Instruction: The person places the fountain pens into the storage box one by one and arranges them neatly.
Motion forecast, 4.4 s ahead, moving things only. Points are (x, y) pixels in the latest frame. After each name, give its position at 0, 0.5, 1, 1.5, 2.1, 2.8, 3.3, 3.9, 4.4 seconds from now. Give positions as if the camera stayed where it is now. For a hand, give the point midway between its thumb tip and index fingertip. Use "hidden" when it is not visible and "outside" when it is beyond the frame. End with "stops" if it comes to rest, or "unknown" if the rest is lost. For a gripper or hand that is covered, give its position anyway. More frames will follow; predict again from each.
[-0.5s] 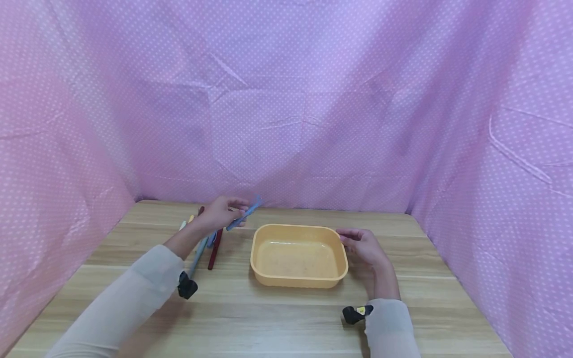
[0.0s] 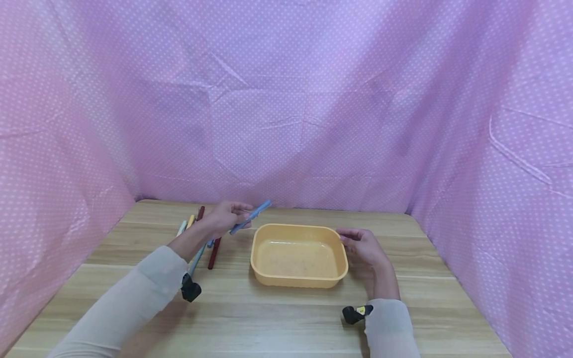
blue fountain pen: (251, 217) (255, 220) (266, 222) (277, 225) (290, 235) (302, 245) (313, 250) (319, 253) (322, 255)
left hand: (247, 214) (253, 220) (264, 221) (275, 224) (290, 235) (303, 246) (315, 253) (322, 258) (324, 259)

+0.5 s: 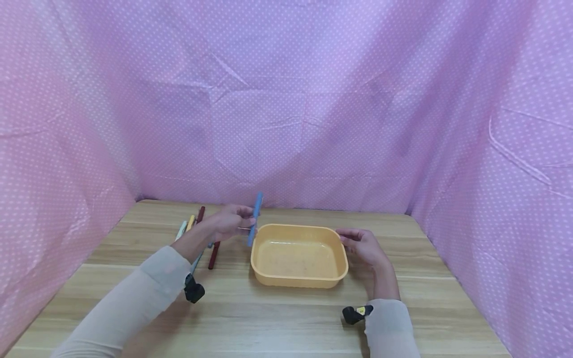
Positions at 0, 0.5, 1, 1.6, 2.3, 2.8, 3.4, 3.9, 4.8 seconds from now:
blue fountain pen: (255, 220) (266, 222) (278, 225) (290, 235) (302, 246) (313, 250) (320, 253) stops
left hand: (253, 220) (264, 221) (275, 224) (290, 236) (303, 246) (315, 253) (322, 258) stops

